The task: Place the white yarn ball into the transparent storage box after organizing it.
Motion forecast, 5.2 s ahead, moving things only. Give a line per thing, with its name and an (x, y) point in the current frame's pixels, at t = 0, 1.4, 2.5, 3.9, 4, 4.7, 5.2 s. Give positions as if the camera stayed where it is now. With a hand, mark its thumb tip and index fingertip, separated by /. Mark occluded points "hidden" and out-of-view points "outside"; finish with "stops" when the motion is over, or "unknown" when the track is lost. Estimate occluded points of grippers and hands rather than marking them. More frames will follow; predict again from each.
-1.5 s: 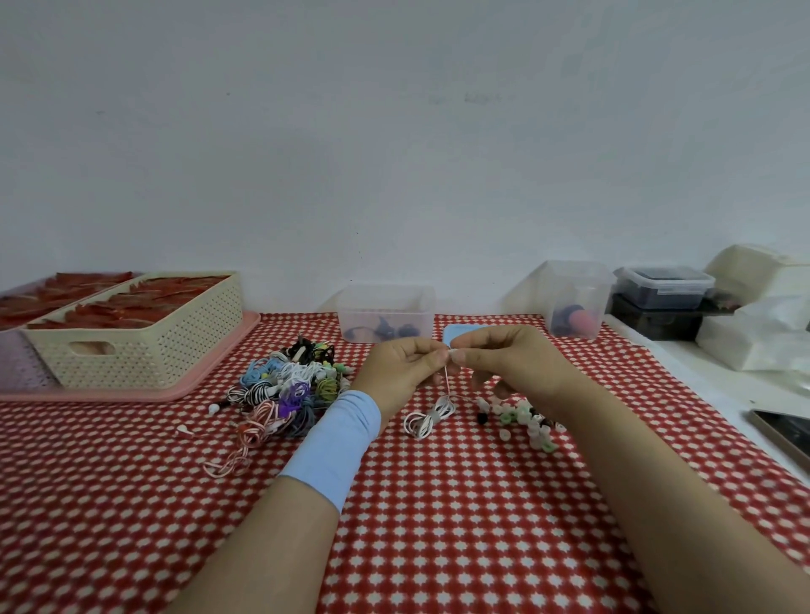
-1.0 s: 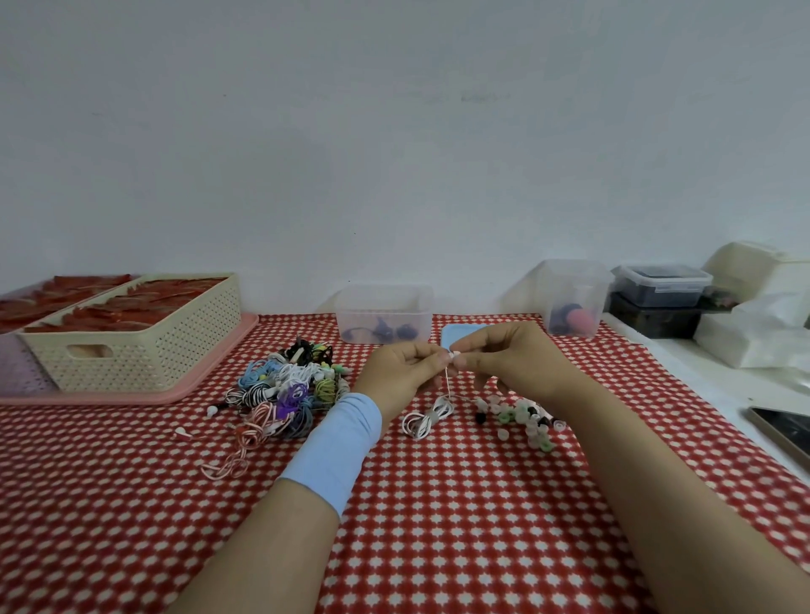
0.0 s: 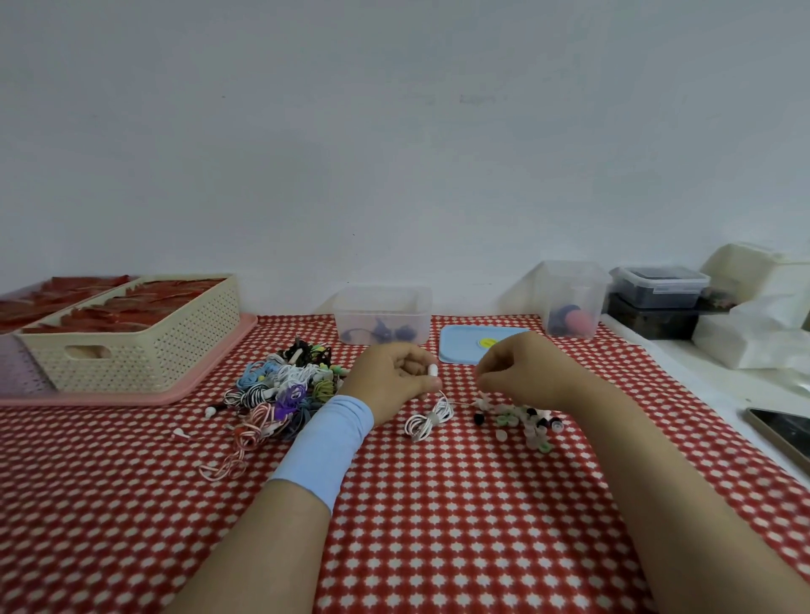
left hand: (439, 383)/(438, 363) (451, 359)/(454, 352) (446, 364)/(447, 354) (449, 364)/(453, 368) (449, 368)/(453, 370) (418, 402)/(432, 392) (423, 405)/(423, 399)
right hand: (480, 380)/(472, 380) (467, 346)/(457, 348) (457, 354)/(449, 356) (450, 364)/(438, 369) (452, 366)/(444, 371) (451, 388)/(446, 377) (464, 381)/(454, 372)

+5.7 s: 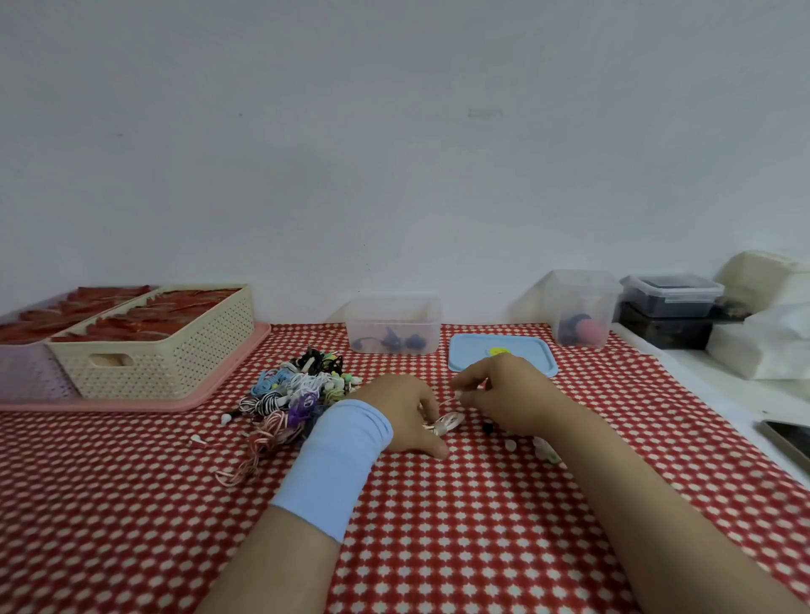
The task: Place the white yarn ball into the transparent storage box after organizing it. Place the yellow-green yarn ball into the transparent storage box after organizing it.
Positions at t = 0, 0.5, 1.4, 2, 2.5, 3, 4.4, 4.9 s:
white coiled earphones: (444, 423) (419, 341) hidden hidden hidden hidden hidden hidden
yellow-green coiled earphones: (333, 395) (333, 395) (333, 395) (333, 395) (324, 378) (403, 365) (419, 425) (423, 425)
left hand: (447, 442)/(439, 418) (414, 338)/(415, 338) (368, 307)/(372, 305) (317, 368)/(324, 365) (294, 362)/(324, 342) (413, 348)/(417, 343) (448, 371)/(454, 366) (448, 364)/(457, 369)
right hand: (458, 392)/(448, 383) (424, 344)/(420, 341) (397, 305)/(396, 291) (332, 376)/(323, 372) (340, 346)/(340, 342) (424, 339)/(424, 335) (464, 372)/(459, 379) (464, 366)/(452, 368)

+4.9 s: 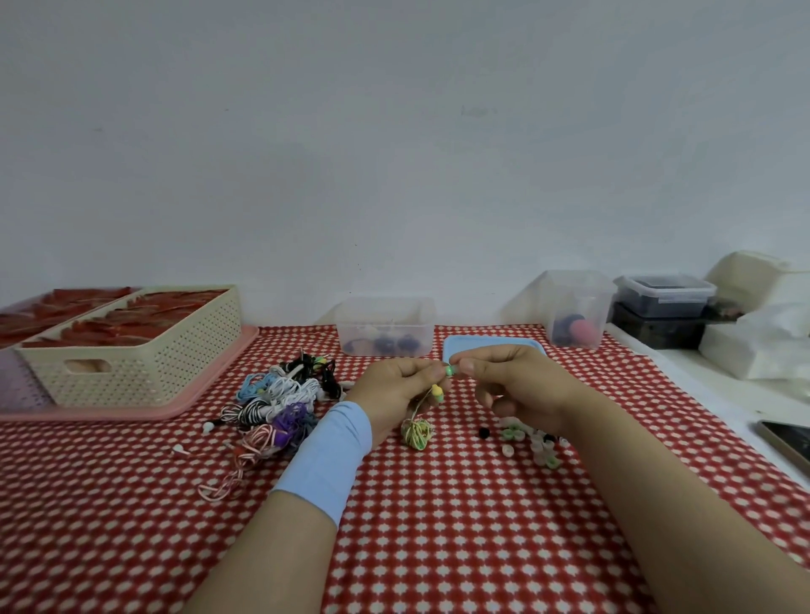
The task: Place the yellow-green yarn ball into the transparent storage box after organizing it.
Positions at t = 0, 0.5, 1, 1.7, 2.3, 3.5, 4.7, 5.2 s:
left hand: (442, 367)/(452, 373) (442, 367)/(454, 368) (445, 379)/(450, 386) (449, 372)/(458, 379) (450, 371)/(462, 378) (454, 370)/(469, 370) (453, 374)/(464, 373) (448, 368)/(458, 367)
right hand: (460, 369)/(447, 372) (459, 367)/(443, 371) (484, 406)/(475, 399) (472, 378)/(471, 377) (463, 377)/(448, 377) (468, 373)/(452, 372) (469, 378)/(454, 378) (465, 371)/(456, 369)

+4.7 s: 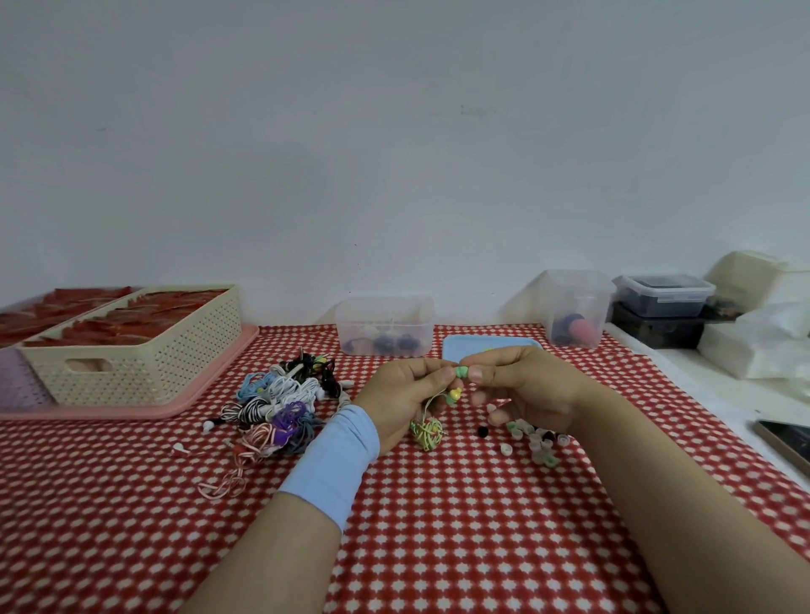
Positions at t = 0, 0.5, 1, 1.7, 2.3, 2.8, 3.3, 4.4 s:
right hand: (468, 377)/(452, 376) (464, 370)/(455, 368) (463, 379)/(451, 378) (454, 374)/(447, 364) (458, 364)/(452, 361) (461, 370)/(450, 375) (463, 361)/(454, 357) (474, 366)/(473, 375)

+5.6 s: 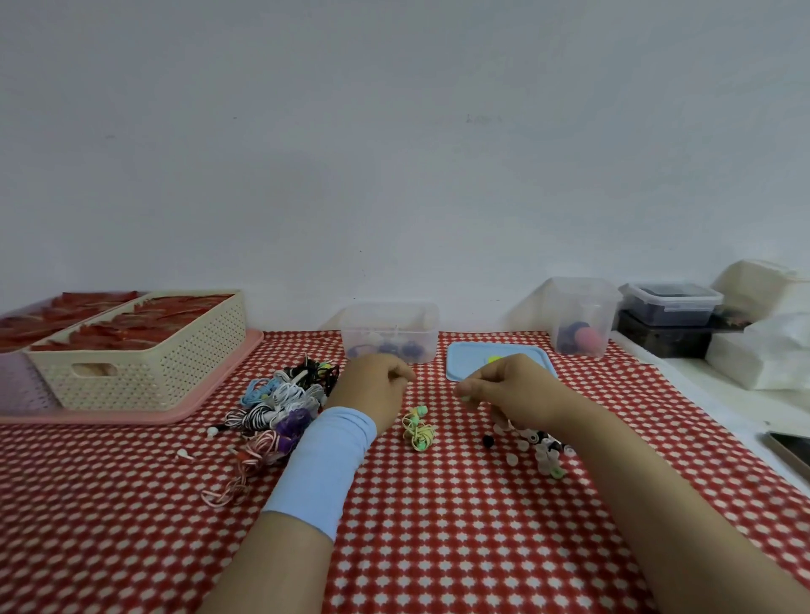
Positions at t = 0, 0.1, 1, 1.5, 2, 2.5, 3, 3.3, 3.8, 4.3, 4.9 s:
yellow-green coiled earphones: (419, 430) (419, 430) (430, 415) (448, 421) (456, 426) (468, 428) (449, 428) (448, 433) (453, 438) (462, 446) (464, 439)
left hand: (404, 374)/(416, 374) (409, 373)/(421, 380) (438, 366)/(452, 367) (448, 366)/(460, 367) (452, 373)/(465, 374) (455, 375)/(467, 379) (448, 374)/(457, 384) (450, 374)/(456, 386) (451, 382)/(460, 387) (456, 386)/(468, 389) (455, 383)/(467, 384)
right hand: (459, 385)/(462, 403) (459, 394)/(455, 400) (461, 361)/(457, 373) (463, 365)/(448, 372) (463, 371)/(448, 378) (462, 370)/(457, 375) (462, 376)/(450, 376) (459, 380)/(452, 371) (459, 380)/(453, 377) (465, 386)/(453, 391) (464, 380)/(450, 385)

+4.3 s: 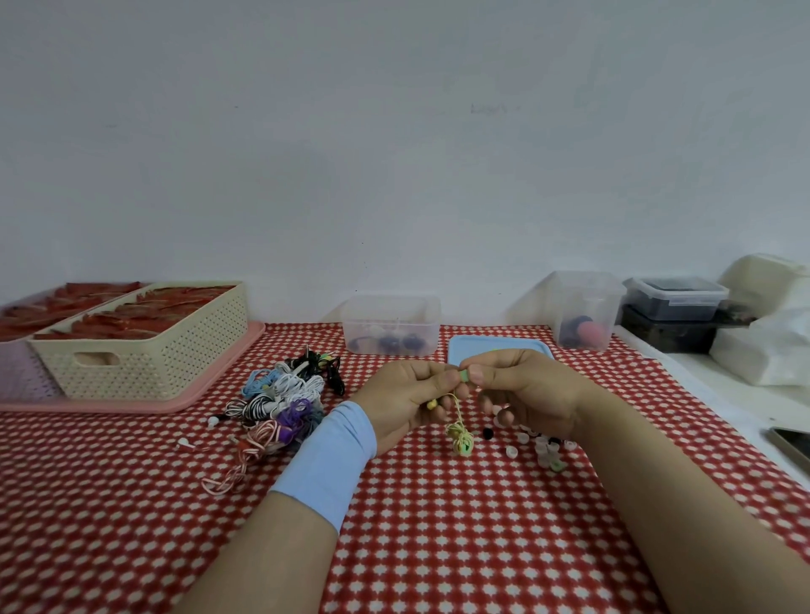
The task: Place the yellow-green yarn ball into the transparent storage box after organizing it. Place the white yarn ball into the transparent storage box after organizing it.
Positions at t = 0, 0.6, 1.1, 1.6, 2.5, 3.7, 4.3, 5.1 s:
yellow-green coiled earphones: (461, 437) (463, 431) (467, 416) (465, 412) (442, 363) hidden hidden hidden
off-white coiled earphones: (413, 413) (413, 413) (413, 413) (413, 413) (413, 413) (413, 413) (435, 415) (447, 413)
left hand: (456, 378)/(468, 381) (455, 375)/(467, 376) (450, 369)/(450, 362) (448, 364)/(446, 355) (417, 341)/(413, 333) (374, 310)/(385, 304) (407, 395)/(414, 390) (446, 390)/(449, 386)
right hand: (465, 378)/(453, 382) (464, 372)/(450, 377) (467, 348)/(461, 354) (462, 355)/(451, 346) (453, 378)/(452, 371) (398, 318)/(393, 323) (458, 375)/(452, 377) (473, 401)/(468, 398)

